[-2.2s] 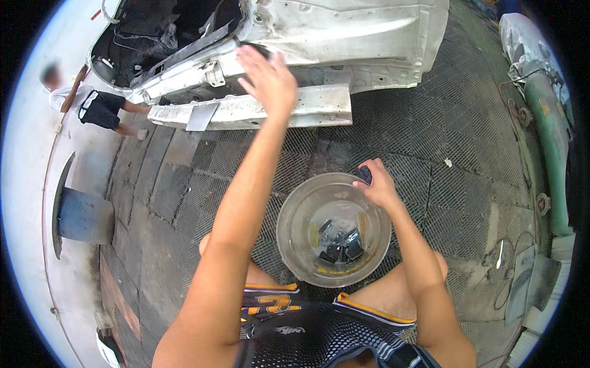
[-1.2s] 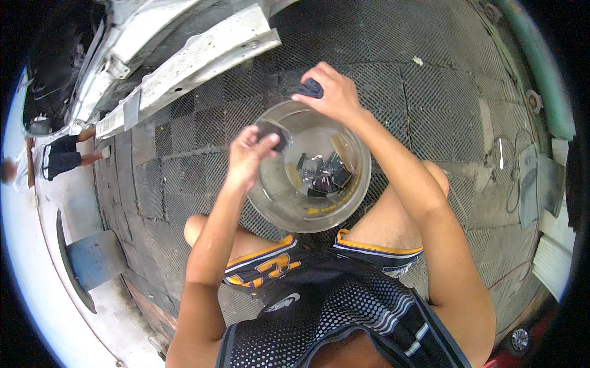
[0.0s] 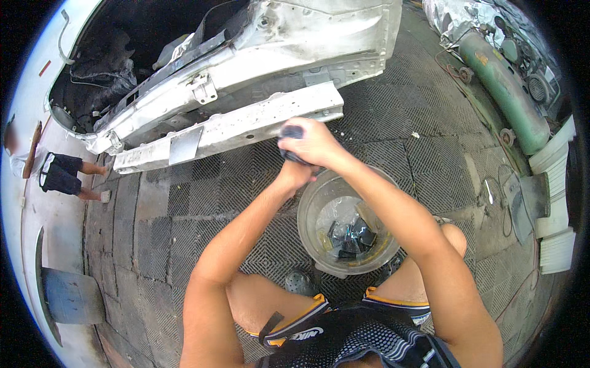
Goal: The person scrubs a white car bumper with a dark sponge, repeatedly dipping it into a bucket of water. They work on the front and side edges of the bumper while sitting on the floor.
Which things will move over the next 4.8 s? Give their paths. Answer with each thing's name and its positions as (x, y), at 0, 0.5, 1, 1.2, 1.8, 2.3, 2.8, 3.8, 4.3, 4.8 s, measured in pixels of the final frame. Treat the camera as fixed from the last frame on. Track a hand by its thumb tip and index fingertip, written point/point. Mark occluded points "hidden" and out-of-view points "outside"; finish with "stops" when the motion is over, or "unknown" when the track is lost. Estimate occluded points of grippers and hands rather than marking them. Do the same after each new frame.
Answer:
black sanding sponge: (275, 130) (233, 39) (227, 30) (202, 57) (215, 45) (204, 60) (209, 51) (210, 44) (207, 44) (215, 58)
dark blue cloth: (291, 141) (336, 142) (323, 154) (320, 153) stops
left hand: (316, 160)/(316, 157) (242, 36)/(230, 35) (234, 31)/(224, 31) (210, 56)/(199, 57) (224, 44)/(210, 49) (214, 56)/(206, 62) (218, 49)/(207, 55) (210, 56)/(207, 56) (212, 53)/(207, 55) (228, 52)/(216, 63)
right hand: (282, 144)/(282, 134) (330, 144)/(336, 136) (325, 159)/(326, 152) (324, 159)/(324, 153) (323, 160)/(322, 151) (324, 159)/(323, 155) stops

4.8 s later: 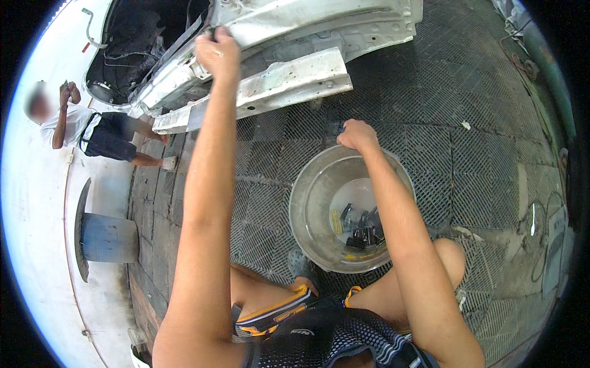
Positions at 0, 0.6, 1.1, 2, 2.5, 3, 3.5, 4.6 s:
black sanding sponge: (213, 34) (230, 12) (274, 150) (186, 83) (196, 75) (192, 80) (179, 79) (181, 85)
dark blue cloth: (341, 130) (344, 133) (378, 130) (370, 197) (380, 218) stops
left hand: (225, 27)/(217, 38) (234, 9)/(223, 18) (275, 153)/(273, 149) (186, 76)/(186, 77) (196, 68)/(192, 75) (198, 76)/(188, 79) (182, 72)/(174, 77) (183, 83)/(174, 81)
right hand: (345, 138)/(347, 132) (345, 139)/(348, 131) (374, 141)/(376, 128) (360, 192)/(369, 189) (371, 215)/(384, 208) (374, 217)/(387, 209) (376, 217)/(392, 206) (373, 216)/(389, 204)

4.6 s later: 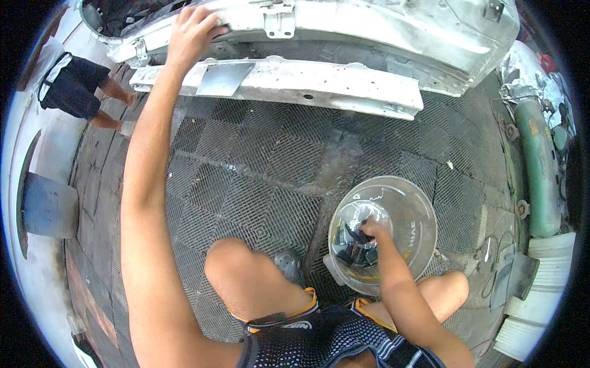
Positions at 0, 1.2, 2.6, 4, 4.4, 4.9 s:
black sanding sponge: (218, 30) (376, 152) (315, 9) (372, 141) (375, 143) (388, 155)
dark blue cloth: (363, 232) (388, 202) (403, 167) (405, 169) (383, 175) (391, 177)
left hand: (221, 29)/(211, 21) (377, 160)/(378, 151) (336, 18)/(300, 4) (368, 142)/(372, 131) (387, 162)/(371, 143) (319, 129)/(313, 132)
right hand: (356, 226)/(369, 217) (403, 186)/(392, 186) (398, 170)/(400, 158) (397, 163)/(394, 157) (385, 135)/(374, 145) (391, 153)/(394, 166)

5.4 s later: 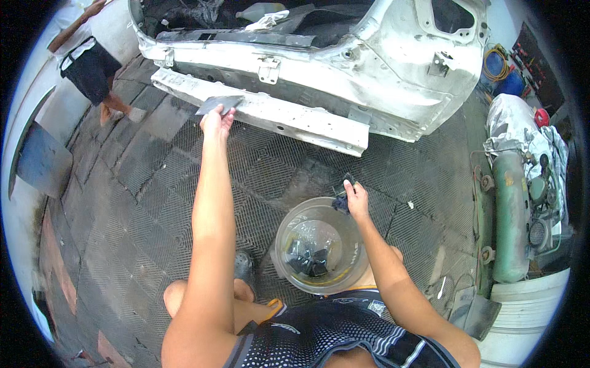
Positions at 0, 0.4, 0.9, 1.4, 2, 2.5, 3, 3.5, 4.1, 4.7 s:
black sanding sponge: (347, 182) (348, 183) (348, 185) (346, 184) (325, 91) (327, 54) (296, 68) (299, 74) (301, 59) (305, 61)
dark blue cloth: (340, 202) (341, 204) (344, 204) (342, 204) (302, 174) (313, 188) (314, 187) stops
gray sandpaper sheet: (219, 105) (253, 65) (228, 99) (234, 101) stops
left hand: (220, 103)/(220, 104) (249, 76)/(244, 74) (230, 99)/(228, 101) (241, 128)/(244, 134) (313, 178)/(300, 172) (319, 194)/(304, 188) (320, 193)/(304, 186) (323, 192)/(308, 185) stops
right hand: (345, 182)/(351, 192) (346, 182)/(351, 193) (349, 184)/(352, 192) (347, 182)/(348, 188) (325, 96)/(324, 90) (329, 68)/(322, 66) (295, 73)/(300, 71) (296, 74)/(302, 70) (297, 58)/(303, 57) (307, 64)/(309, 62)

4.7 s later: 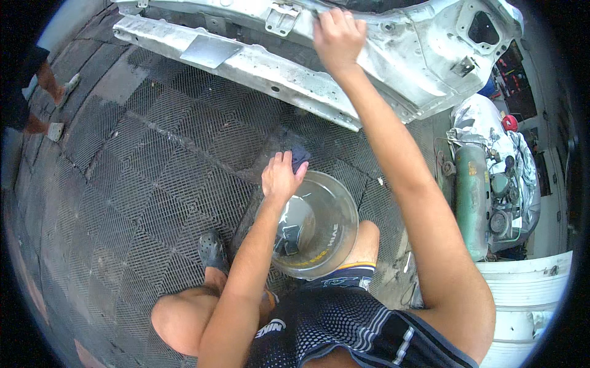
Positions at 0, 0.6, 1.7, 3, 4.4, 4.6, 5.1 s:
black sanding sponge: (318, 17) (369, 67) (305, 197) (315, 200) hidden hidden (362, 24)
dark blue cloth: (300, 158) (297, 157) (301, 209) (308, 219) (310, 194) (328, 181) (411, 75)
left hand: (306, 164)/(288, 155) (303, 164)/(287, 153) (302, 199)/(297, 192) (305, 219)/(315, 197) (283, 189)/(288, 187) (302, 188)/(305, 184) (378, 35)/(353, 14)
right hand: (318, 20)/(323, 19) (369, 73)/(375, 69) (316, 173)/(288, 189) (301, 209)/(310, 205) (302, 200)/(305, 189) (320, 185)/(322, 174) (409, 78)/(410, 68)

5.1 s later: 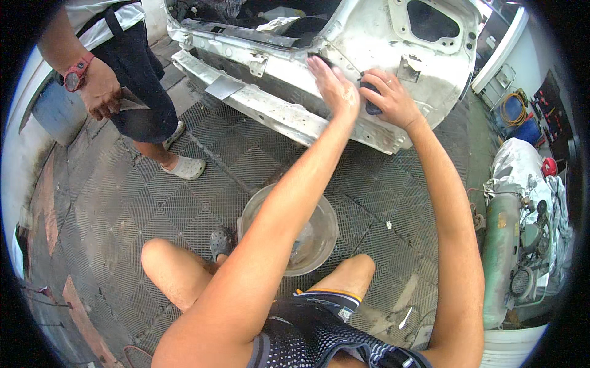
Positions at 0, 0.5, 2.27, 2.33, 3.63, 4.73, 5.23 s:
black sanding sponge: (318, 61) (318, 74) (333, 98) (324, 95) (320, 77) hidden (360, 16)
dark blue cloth: (371, 98) (370, 98) (381, 104) (378, 103) (375, 102) (376, 101) (369, 102)
left hand: (333, 67)/(310, 54) (335, 79)/(312, 68) (354, 101)/(323, 91) (345, 96)/(314, 89) (348, 99)/(328, 81) (368, 65)/(370, 40) (352, 42)/(358, 20)

